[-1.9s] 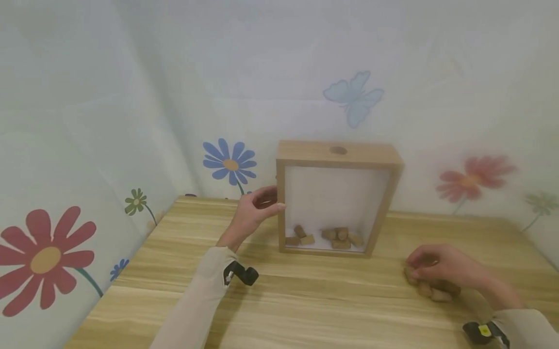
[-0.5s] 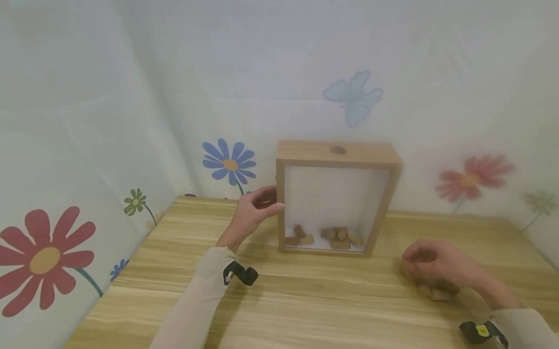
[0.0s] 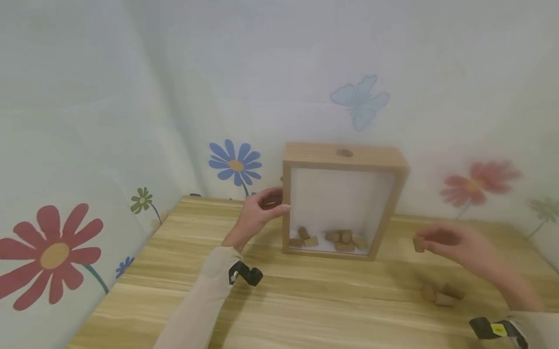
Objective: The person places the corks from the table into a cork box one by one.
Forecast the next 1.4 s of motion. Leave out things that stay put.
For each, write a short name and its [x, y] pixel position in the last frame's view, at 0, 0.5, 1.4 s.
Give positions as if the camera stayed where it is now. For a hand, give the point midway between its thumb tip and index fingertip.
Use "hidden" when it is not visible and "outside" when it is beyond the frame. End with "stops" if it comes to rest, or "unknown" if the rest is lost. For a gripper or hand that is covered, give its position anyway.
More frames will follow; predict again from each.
tan wine cork: [418, 243] [430, 193] [373, 140]
right hand: [411, 236] [426, 188] [367, 135]

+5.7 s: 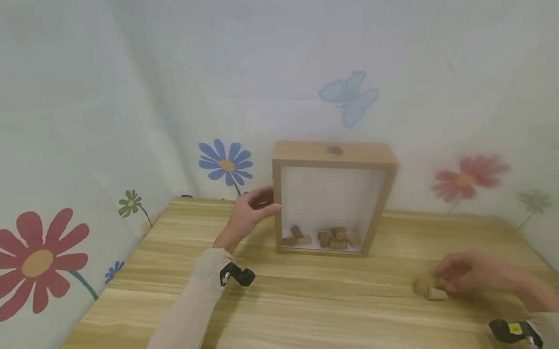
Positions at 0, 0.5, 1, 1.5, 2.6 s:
tan wine cork: [443, 283] [440, 279] [430, 255] [422, 216] [357, 143]
right hand: [432, 277] [430, 272] [421, 246] [418, 208] [353, 140]

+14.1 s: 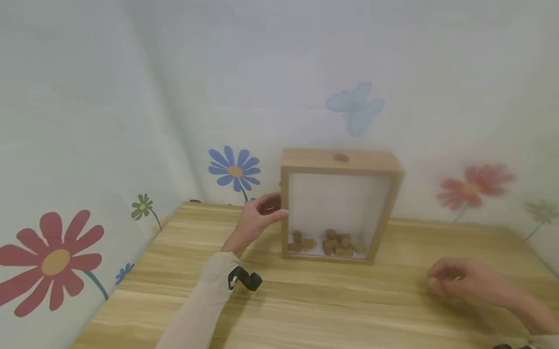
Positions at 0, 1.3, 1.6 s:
pale wine cork: [435, 285] [418, 166] hidden
right hand: [422, 277] [411, 161] unknown

